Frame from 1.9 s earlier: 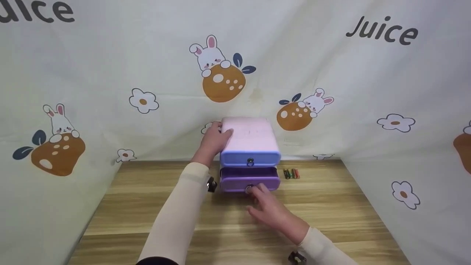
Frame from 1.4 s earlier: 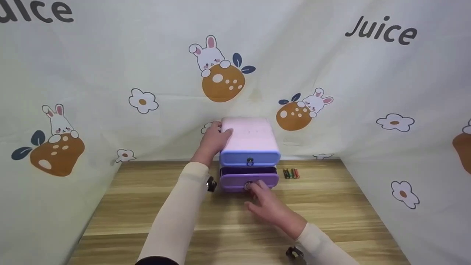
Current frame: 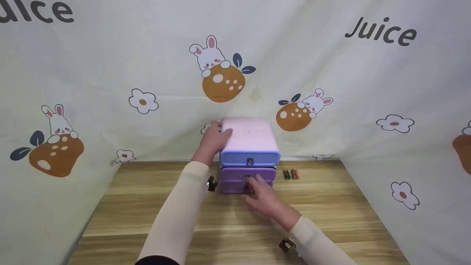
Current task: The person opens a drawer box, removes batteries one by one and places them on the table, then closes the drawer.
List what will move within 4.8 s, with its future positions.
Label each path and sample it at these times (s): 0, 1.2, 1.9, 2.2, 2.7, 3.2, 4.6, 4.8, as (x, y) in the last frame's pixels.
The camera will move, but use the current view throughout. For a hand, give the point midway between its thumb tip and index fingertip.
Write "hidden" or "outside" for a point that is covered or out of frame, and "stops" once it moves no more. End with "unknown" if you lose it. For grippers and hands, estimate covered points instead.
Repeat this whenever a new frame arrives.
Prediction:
right hand: (241, 192) (240, 189) (242, 189) (244, 197) (243, 202) stops

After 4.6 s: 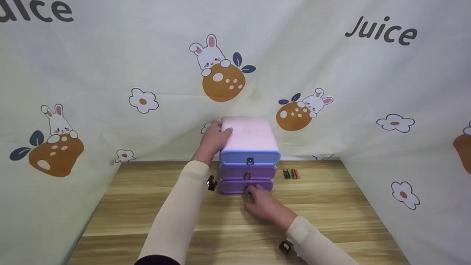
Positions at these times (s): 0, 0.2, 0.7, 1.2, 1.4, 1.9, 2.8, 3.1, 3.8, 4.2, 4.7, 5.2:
deep purple drawer with metal pull: (247, 187) (246, 188) (246, 189) (246, 189) (246, 189) (247, 190) (247, 192) (247, 193) (247, 194) stops
right hand: (243, 202) (243, 202) (246, 199) (246, 200) (246, 200) (247, 202) (247, 205) (248, 207) (248, 211) (247, 213) (248, 215) (249, 217)

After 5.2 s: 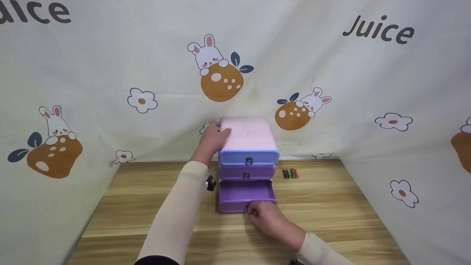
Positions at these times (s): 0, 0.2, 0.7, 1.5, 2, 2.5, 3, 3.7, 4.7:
deep purple drawer with metal pull: (247, 197) (247, 198) (246, 200) (247, 201) (247, 203) (247, 203) stops
right hand: (248, 217) (248, 219) (248, 223) (249, 227) (250, 230) (250, 233) (249, 235) (250, 239) (250, 235)

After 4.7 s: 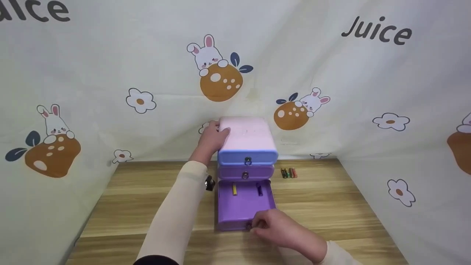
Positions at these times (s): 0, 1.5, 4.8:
right hand: (250, 234) (252, 199) (256, 203)

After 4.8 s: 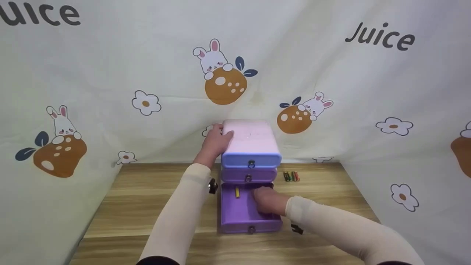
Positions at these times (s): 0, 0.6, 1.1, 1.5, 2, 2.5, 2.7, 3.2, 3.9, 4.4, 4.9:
dark blue battery: hidden hidden hidden hidden (268, 203) (276, 197) (279, 195) (287, 189) (296, 180) (302, 176) (305, 174)
right hand: (258, 206) (257, 207) (255, 208) (254, 206) (258, 200) (266, 192) (269, 190) (277, 185) (287, 176) (294, 172) (296, 169)

